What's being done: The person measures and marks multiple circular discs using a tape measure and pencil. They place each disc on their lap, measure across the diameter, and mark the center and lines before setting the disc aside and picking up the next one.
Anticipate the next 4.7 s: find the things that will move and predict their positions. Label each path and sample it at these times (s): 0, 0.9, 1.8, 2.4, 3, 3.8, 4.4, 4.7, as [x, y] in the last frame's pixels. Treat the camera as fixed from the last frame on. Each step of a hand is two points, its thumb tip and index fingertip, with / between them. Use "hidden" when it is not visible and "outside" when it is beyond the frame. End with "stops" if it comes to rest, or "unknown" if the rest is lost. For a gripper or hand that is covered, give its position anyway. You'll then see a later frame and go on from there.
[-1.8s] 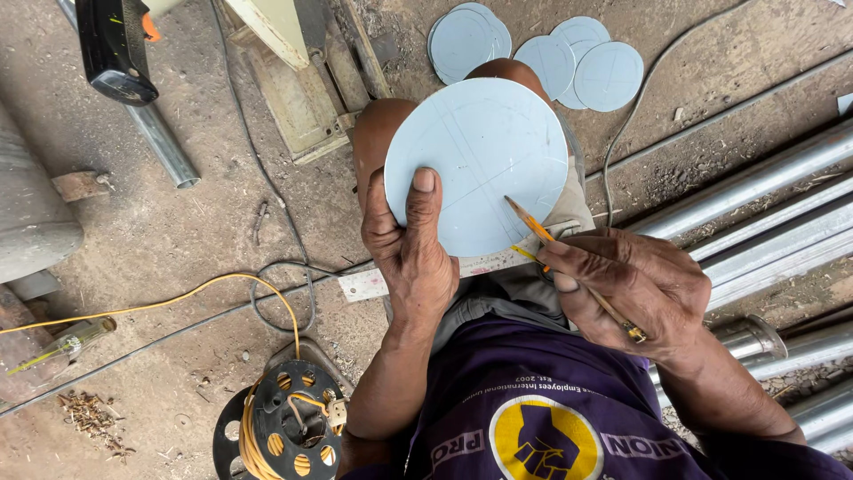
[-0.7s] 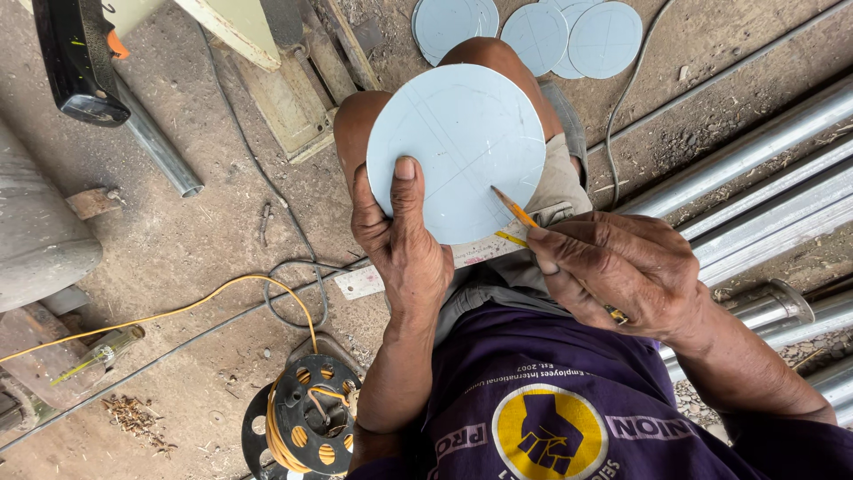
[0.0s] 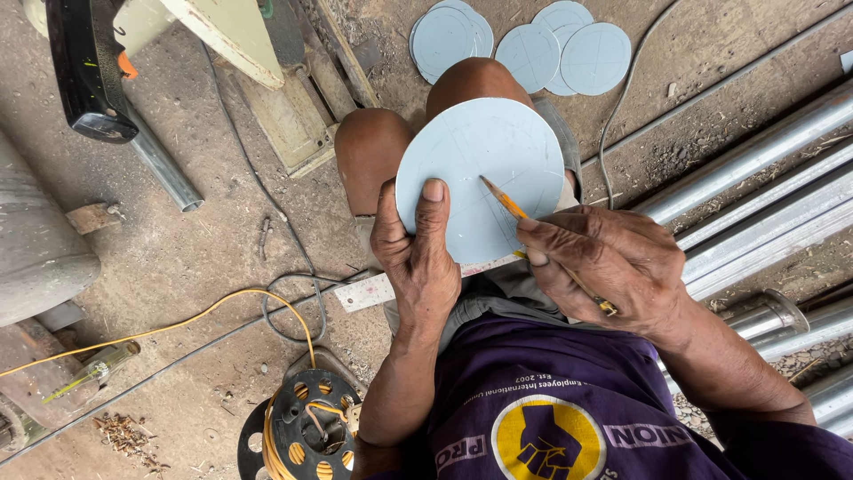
light blue disc: [480, 180] [489, 187] [466, 165] [442, 153] [443, 154] [476, 171] [489, 183] [493, 191]
orange pencil: [540, 236] [544, 209] [538, 234] [552, 265] [550, 271] [548, 243] [557, 212] [575, 198]
left hand: [435, 190]/[438, 187] [456, 191]/[462, 191] [422, 193]/[427, 185] [393, 188]/[387, 166] [401, 188]/[393, 166] [437, 195]/[443, 188] [465, 202]/[466, 198] [471, 204]/[471, 200]
right hand: [528, 243]/[530, 230] [536, 219]/[539, 203] [528, 243]/[533, 229] [545, 278]/[546, 261] [546, 281]/[546, 264] [538, 251]/[539, 242] [549, 222]/[550, 211] [562, 206]/[569, 190]

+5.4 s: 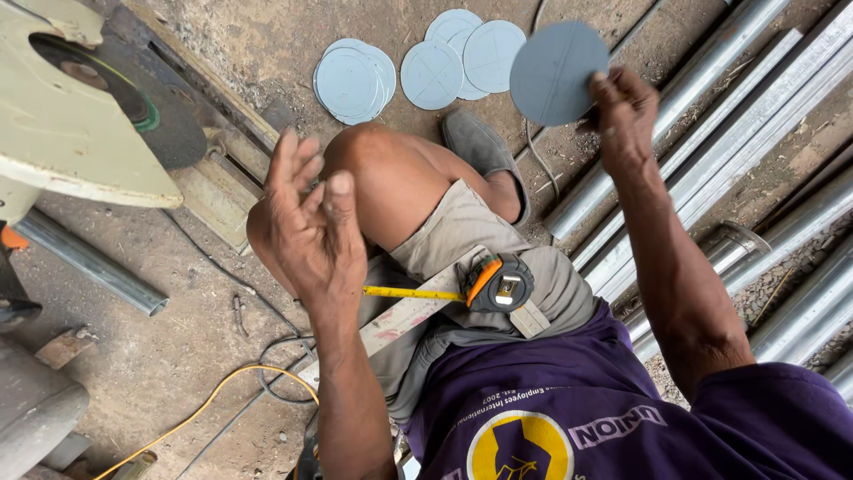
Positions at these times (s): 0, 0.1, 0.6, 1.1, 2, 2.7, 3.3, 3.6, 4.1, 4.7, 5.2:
light blue disc: [558, 73] [539, 108] [485, 85] [493, 91] stops
light blue disc: [346, 81] [346, 81] [346, 81] [334, 82] [339, 68] [348, 245] [339, 258] [323, 260] [374, 246] [350, 247] [351, 253]
orange pencil: [464, 107] [468, 94] [480, 45] [315, 38] [345, 8] [508, 270] [510, 274] [557, 259] [505, 305] [490, 303] [492, 302]
orange and green tape measure: [500, 284] [500, 284] [500, 284] [500, 284] [500, 284] [500, 284] [521, 297] [563, 285] [479, 293] [466, 290] [468, 287]
left hand: [345, 176]/[288, 133] [343, 171]/[293, 144] [281, 181]/[272, 164] [247, 174]/[244, 159] [271, 205]/[261, 187] [299, 349]/[298, 324] [261, 338]/[290, 295] [280, 333]/[279, 303] [347, 319]/[332, 289] [334, 327]/[306, 294] [326, 327]/[300, 296]
right hand: [595, 72]/[588, 81] [564, 90]/[559, 94] [464, 58]/[462, 54] [329, 105]/[303, 30] [345, 42]/[356, 47] [493, 357]/[489, 282] [509, 356]/[499, 304] [546, 328]/[544, 293] [456, 344]/[461, 321] [445, 338]/[450, 321] [452, 331]/[453, 316]

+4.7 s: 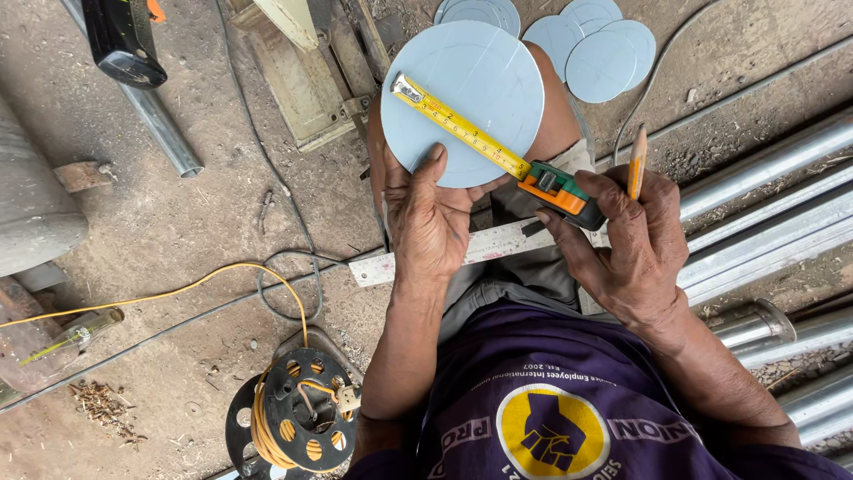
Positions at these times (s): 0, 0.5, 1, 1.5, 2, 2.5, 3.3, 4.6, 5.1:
light blue disc: [462, 104] [460, 109] [469, 112] [471, 120] [496, 112] [509, 106] [490, 94] [500, 106] [501, 105]
orange pencil: [636, 173] [632, 179] [635, 173] [627, 184] [630, 179] [639, 178] [618, 138] stops
orange and green tape measure: [562, 195] [563, 195] [563, 188] [557, 197] [569, 192] [578, 185] [558, 177] [565, 184] [566, 183]
left hand: [439, 156]/[418, 114] [433, 151]/[411, 114] [447, 151]/[430, 120] [447, 165]/[429, 136] [457, 146]/[483, 122] [525, 162]/[513, 136] [505, 130]/[487, 109] [514, 142]/[493, 120] [515, 142]/[497, 122]
right hand: [548, 214]/[586, 177] [555, 213]/[587, 176] [550, 212]/[586, 173] [554, 218]/[587, 179] [557, 214]/[588, 173] [567, 206]/[594, 170] [532, 204]/[574, 145] [545, 204]/[581, 156] [549, 206]/[584, 155]

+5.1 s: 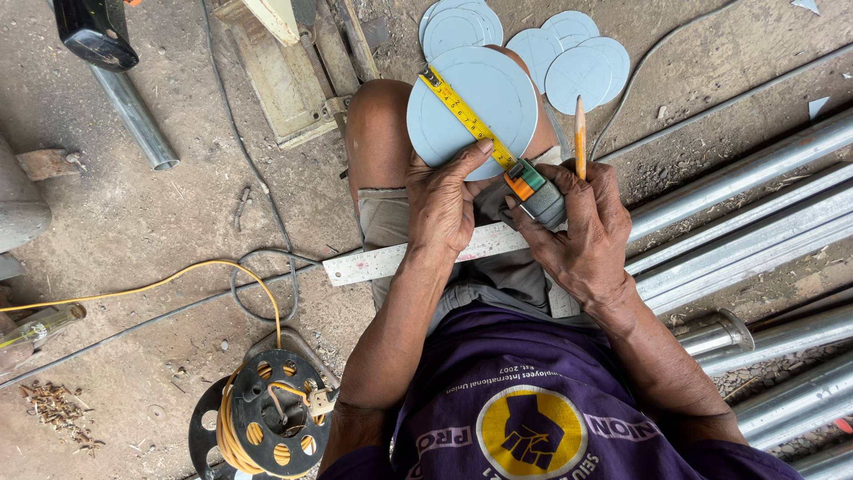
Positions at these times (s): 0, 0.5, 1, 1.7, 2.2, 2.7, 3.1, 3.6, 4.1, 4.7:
light blue disc: [472, 113] [471, 115] [473, 118] [467, 119] [464, 121] [466, 126] [467, 127] [473, 131] stops
orange pencil: [580, 148] [576, 160] [575, 166] [565, 173] [606, 174] [576, 176] [544, 198] [524, 196] [504, 115] [519, 203]
orange and green tape measure: [536, 192] [532, 200] [534, 205] [525, 209] [513, 217] [511, 225] [510, 228] [510, 226] [516, 236] [506, 225]
left hand: [485, 149]/[468, 129] [487, 152]/[466, 139] [487, 158]/[471, 142] [477, 151]/[468, 137] [473, 156]/[461, 140] [475, 164]/[462, 151] [477, 168]/[464, 150] [482, 170]/[475, 172] [488, 176]/[480, 170] [484, 169]/[476, 168]
right hand: [514, 213]/[546, 164] [508, 222]/[545, 172] [517, 223]/[549, 178] [512, 230]/[541, 178] [517, 269]/[563, 179] [551, 240]/[561, 186] [557, 221]/[561, 210] [528, 237]/[533, 203] [505, 165]/[514, 130] [540, 248]/[537, 222]

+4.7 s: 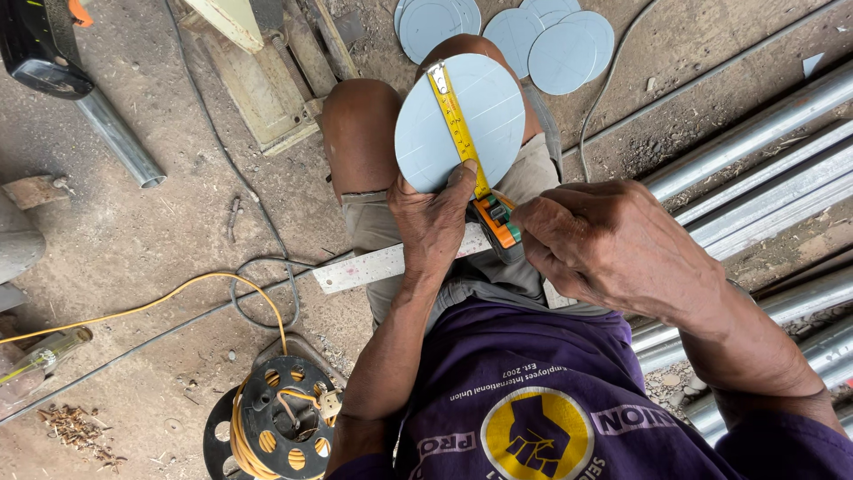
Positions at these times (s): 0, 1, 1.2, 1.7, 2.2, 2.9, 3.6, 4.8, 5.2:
light blue disc: [460, 125] [440, 116] [451, 105] [444, 106] [424, 96] [449, 127] [457, 121] [448, 111] [448, 110]
orange pencil: [508, 204] [561, 141] [540, 149] [635, 94] [645, 106] [643, 123] [548, 156] [534, 153] [533, 152]
orange and green tape measure: [498, 224] [504, 212] [514, 204] [610, 168] [615, 173] [609, 190] [525, 211] [513, 205] [511, 204]
left hand: [471, 167]/[462, 166] [458, 157]/[450, 151] [460, 149]/[456, 142] [386, 135]/[417, 128] [340, 133]/[401, 102] [402, 137]/[401, 108] [409, 134]/[408, 114] [414, 136]/[409, 120] [410, 135]/[420, 115]
right hand: [534, 250]/[528, 224] [523, 218]/[543, 169] [492, 234]/[531, 176] [593, 185]/[631, 147] [595, 186]/[635, 149] [586, 206]/[627, 172] [515, 235]/[540, 188] [498, 228]/[524, 176] [497, 227]/[524, 176]

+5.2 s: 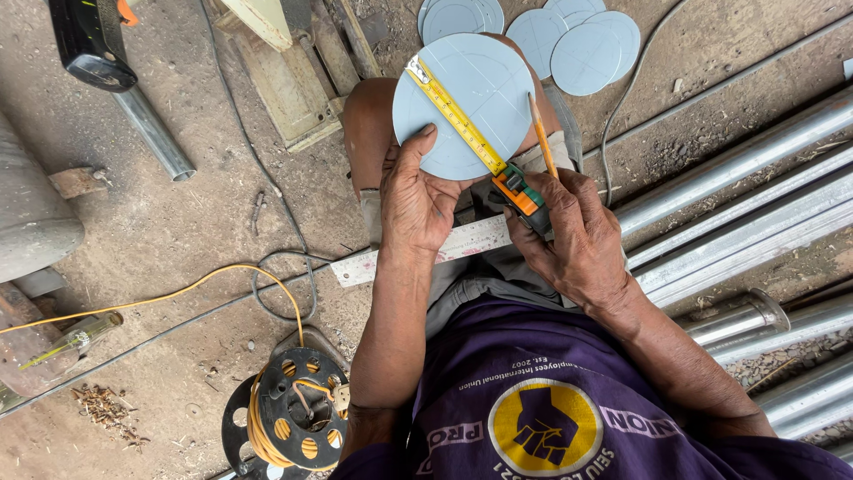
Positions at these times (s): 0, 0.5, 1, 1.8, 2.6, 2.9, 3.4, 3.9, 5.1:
light blue disc: [464, 107] [473, 102] [479, 99] [475, 102] [470, 103] [473, 103] [472, 104] [475, 107] [486, 87]
orange pencil: [545, 147] [557, 144] [560, 140] [559, 140] [558, 142] [558, 139] [558, 140] [562, 142] [570, 125]
orange and green tape measure: [522, 197] [532, 196] [533, 194] [536, 189] [533, 192] [534, 190] [532, 190] [538, 192] [543, 182]
left hand: [427, 131]/[438, 111] [423, 138]/[446, 113] [469, 155]/[449, 144] [459, 147]/[443, 123] [464, 154]/[442, 129] [469, 153]/[443, 122] [468, 156]/[441, 119] [475, 150]/[453, 137] [482, 134]/[465, 112]
right hand: [509, 220]/[536, 170] [519, 218]/[546, 170] [522, 214]/[548, 169] [523, 217]/[548, 166] [523, 218]/[546, 169] [521, 218]/[547, 166] [522, 219]/[546, 168] [526, 218]/[552, 168] [531, 202]/[557, 156]

